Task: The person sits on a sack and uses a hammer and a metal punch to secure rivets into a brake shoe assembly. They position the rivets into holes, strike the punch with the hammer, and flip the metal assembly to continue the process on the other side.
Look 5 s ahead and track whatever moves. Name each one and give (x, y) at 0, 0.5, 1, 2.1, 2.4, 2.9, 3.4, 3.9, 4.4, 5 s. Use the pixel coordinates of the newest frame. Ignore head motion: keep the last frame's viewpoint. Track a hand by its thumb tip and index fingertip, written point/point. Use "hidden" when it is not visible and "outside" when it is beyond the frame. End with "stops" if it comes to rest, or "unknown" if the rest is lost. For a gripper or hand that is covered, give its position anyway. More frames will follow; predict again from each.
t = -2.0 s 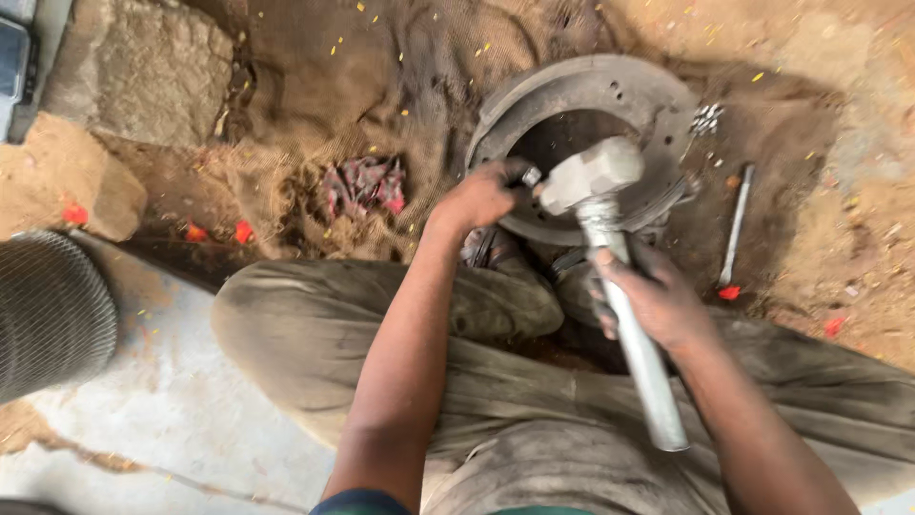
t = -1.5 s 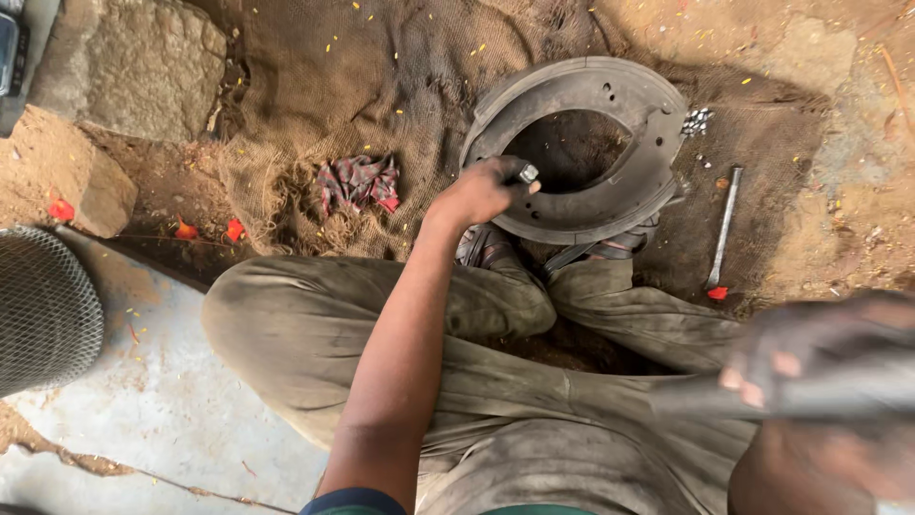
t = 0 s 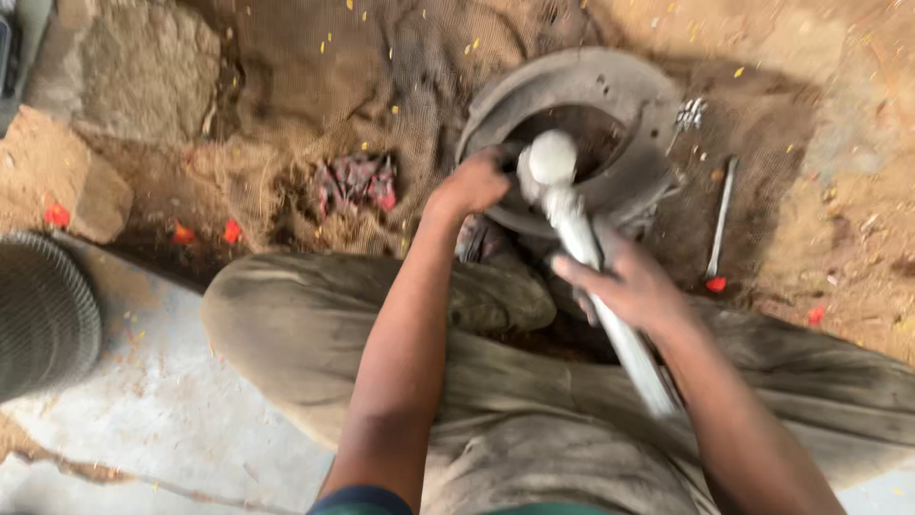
steel hammer with pipe handle: (583, 246) (811, 261) (604, 212) (636, 223) (842, 237) (605, 229) (786, 221) (651, 231) (576, 233) (579, 240)
left hand: (518, 178)/(519, 148) (539, 167)/(532, 156) (537, 176)/(528, 160) (531, 169)/(521, 153) (536, 165)/(528, 148) (531, 177)/(524, 154) (536, 175)/(526, 158) (534, 182)/(528, 165) (536, 191)/(525, 171) (518, 186)/(515, 156)
right hand: (566, 268)/(568, 247) (748, 333)/(737, 305) (582, 233)/(583, 217) (609, 245)/(610, 220) (752, 288)/(744, 254) (580, 247)/(583, 220) (674, 262)/(694, 223) (614, 250)/(616, 226) (556, 241)/(559, 227) (555, 250)/(559, 236)

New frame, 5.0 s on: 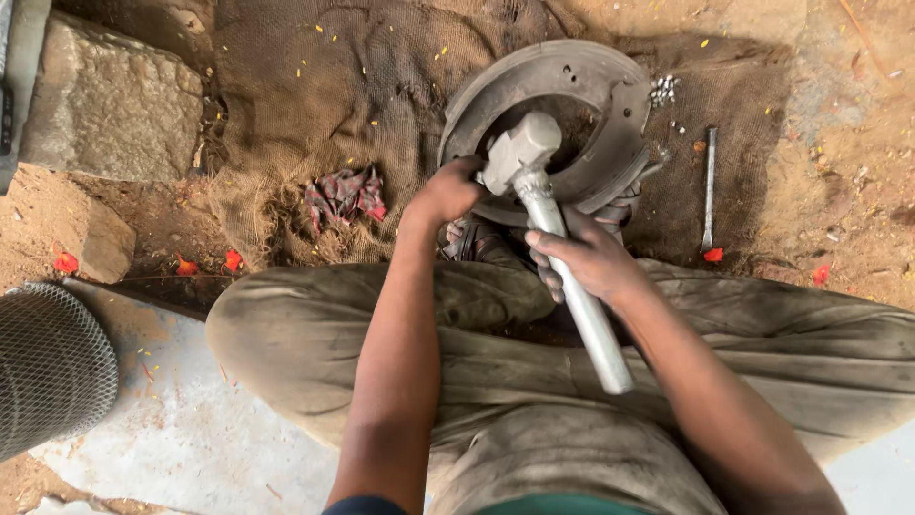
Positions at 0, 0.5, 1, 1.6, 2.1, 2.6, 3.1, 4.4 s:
steel hammer with pipe handle: (550, 229) (579, 233) (577, 237) (579, 251) (594, 217) stops
wide flat-bladed metal punch (chisel): (479, 179) (474, 153) (456, 152) (464, 156) (472, 130) (469, 135) (472, 135) (461, 138)
left hand: (494, 187)/(489, 159) (493, 157)/(479, 144) (479, 148)/(459, 156) (480, 153)/(464, 156) (489, 125)/(466, 111) (488, 135)/(460, 119) (491, 138)/(470, 136) (482, 138)/(460, 128)
right hand: (530, 242)/(535, 229) (558, 245)/(567, 238) (553, 257)/(567, 235) (567, 248)/(580, 231) (761, 195)/(690, 171) (707, 184)/(643, 178) (656, 204)/(569, 220) (775, 193)/(690, 168)

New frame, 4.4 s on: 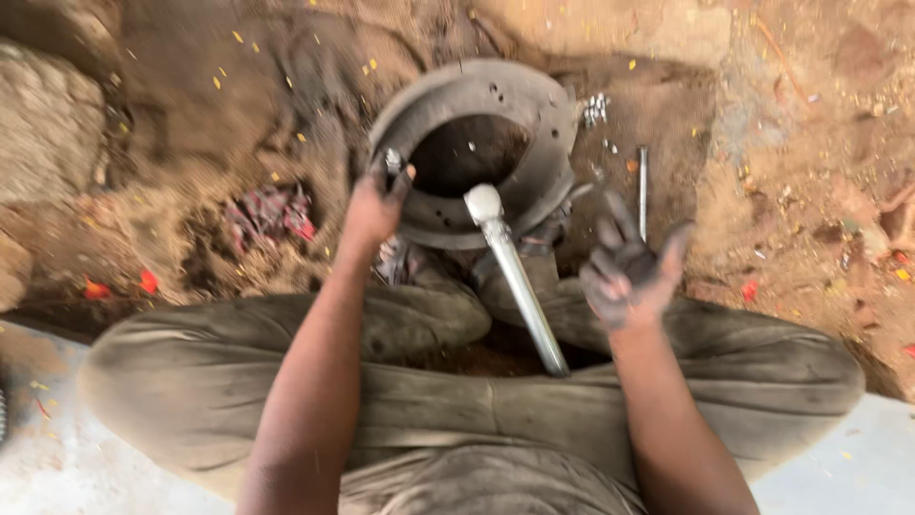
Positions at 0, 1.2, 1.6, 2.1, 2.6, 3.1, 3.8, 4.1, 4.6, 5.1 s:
steel hammer with pipe handle: (509, 265) (574, 228) (547, 244) (534, 256) (535, 253) (547, 256) (483, 258) (575, 276) (640, 337) (708, 457)
wide flat-bladed metal punch (chisel): (390, 166) (344, 156) (384, 155) (393, 156) (421, 181) (433, 205) (439, 205) (440, 174) (427, 189) (441, 194)
left hand: (411, 167)/(391, 154) (301, 140)/(326, 137) (381, 138)/(387, 137) (390, 137)/(398, 140) (444, 188)/(435, 178) (449, 211)/(441, 200) (455, 213)/(449, 207) (446, 183)/(436, 164) (447, 194)/(440, 198) (459, 208)/(453, 196)
right hand: (694, 233)/(612, 205) (584, 260)/(567, 258) (534, 293)/(554, 279) (526, 292)/(552, 272) (522, 285)/(549, 273) (531, 293)/(543, 279) (512, 289)/(503, 284) (581, 361)/(563, 321) (605, 403)/(605, 360) (502, 289)/(502, 279)

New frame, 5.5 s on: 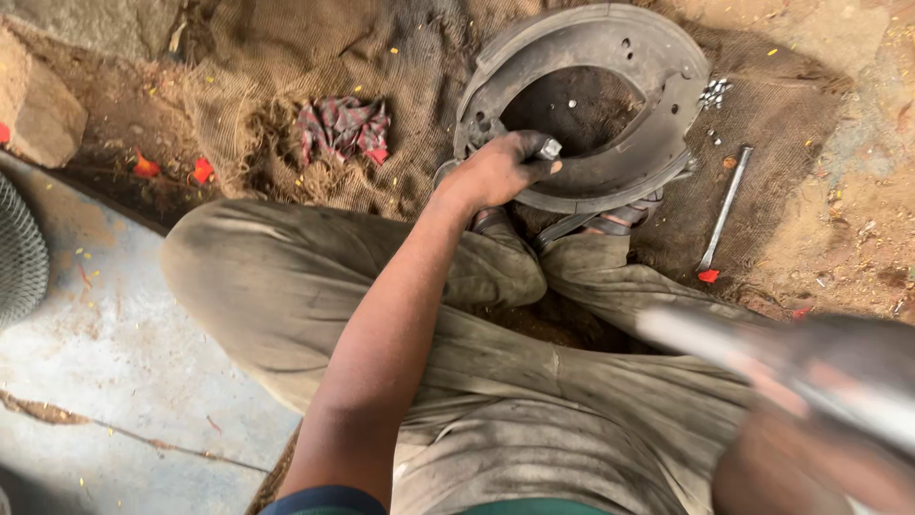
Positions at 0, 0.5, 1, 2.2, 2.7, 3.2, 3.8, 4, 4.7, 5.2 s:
steel hammer with pipe handle: (844, 393) (652, 244) (864, 436) (723, 212) (793, 290) (676, 221) (852, 433) (849, 339) (839, 399) (642, 230)
right hand: (771, 364)/(741, 324) (619, 294)/(617, 280) (789, 414)/(795, 366) (635, 304)/(632, 276) (693, 393)/(688, 335) (618, 297)/(620, 268) (795, 422)/(776, 400) (762, 357)/(760, 347) (799, 381)/(780, 334) (624, 304)/(616, 271)

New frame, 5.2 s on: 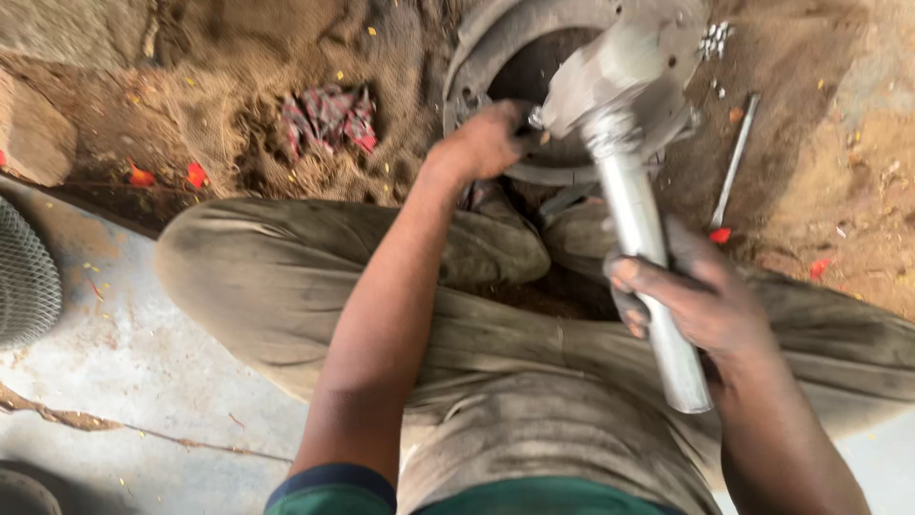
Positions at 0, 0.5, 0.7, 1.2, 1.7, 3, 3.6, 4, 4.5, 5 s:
steel hammer with pipe handle: (629, 193) (769, 186) (603, 186) (693, 188) (584, 186) (801, 197) (732, 182) (603, 170) (715, 171) (609, 195)
wide flat-bladed metal punch (chisel): (529, 124) (524, 127) (518, 126) (516, 126) hidden (514, 126) (520, 117) (511, 116) (514, 125) (490, 121)
left hand: (544, 134)/(530, 115) (542, 142)/(532, 127) (539, 143)/(522, 121) (541, 132)/(527, 118) (539, 155)/(527, 128) (537, 142)/(524, 124) (542, 137)/(530, 121) (538, 138)/(520, 122) (536, 143)/(522, 133) (511, 142)/(499, 126)
right hand: (615, 270)/(607, 238) (660, 265)/(674, 217) (589, 256)/(588, 227) (654, 290)/(647, 243) (576, 248)/(575, 233) (704, 304)/(709, 238) (664, 288)/(668, 236) (596, 232)/(594, 208) (622, 287)/(631, 214) (594, 242)/(592, 242)

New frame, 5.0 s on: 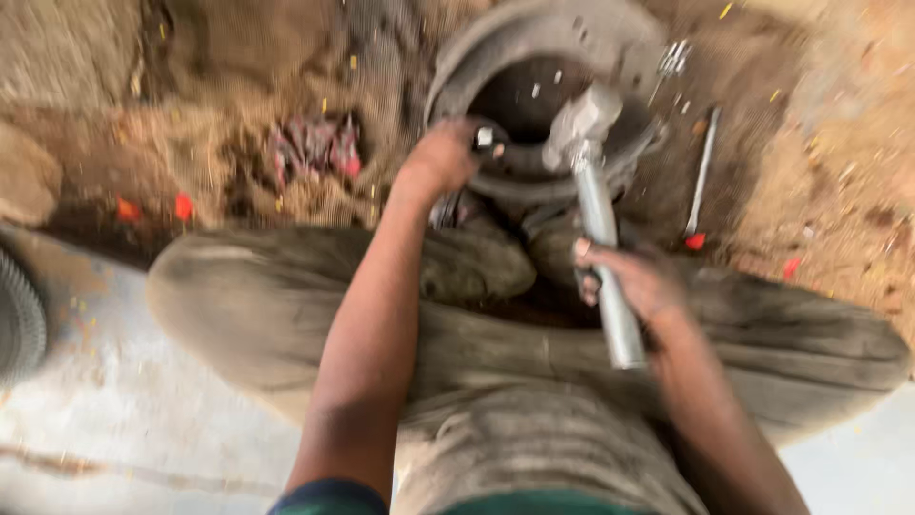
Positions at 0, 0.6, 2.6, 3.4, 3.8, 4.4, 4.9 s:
steel hammer with pipe handle: (595, 207) (603, 230) (619, 212) (719, 250) (729, 220) (629, 212) (561, 229)
wide flat-bladed metal punch (chisel): (479, 142) (418, 132) hidden (520, 129) (474, 40) (425, 8) (468, 0)
left hand: (500, 161)/(488, 146) (397, 99)/(415, 96) (509, 44)/(496, 28) (572, 132)/(547, 100) (509, 60)/outside (404, 42)/(402, 12) (448, 10)/outside
right hand: (582, 253)/(582, 253) (580, 262)/(578, 251) (611, 256)/(599, 256) (731, 268)/(718, 265) (734, 241)/(721, 240) (585, 249)/(618, 230) (591, 177)/(578, 185)

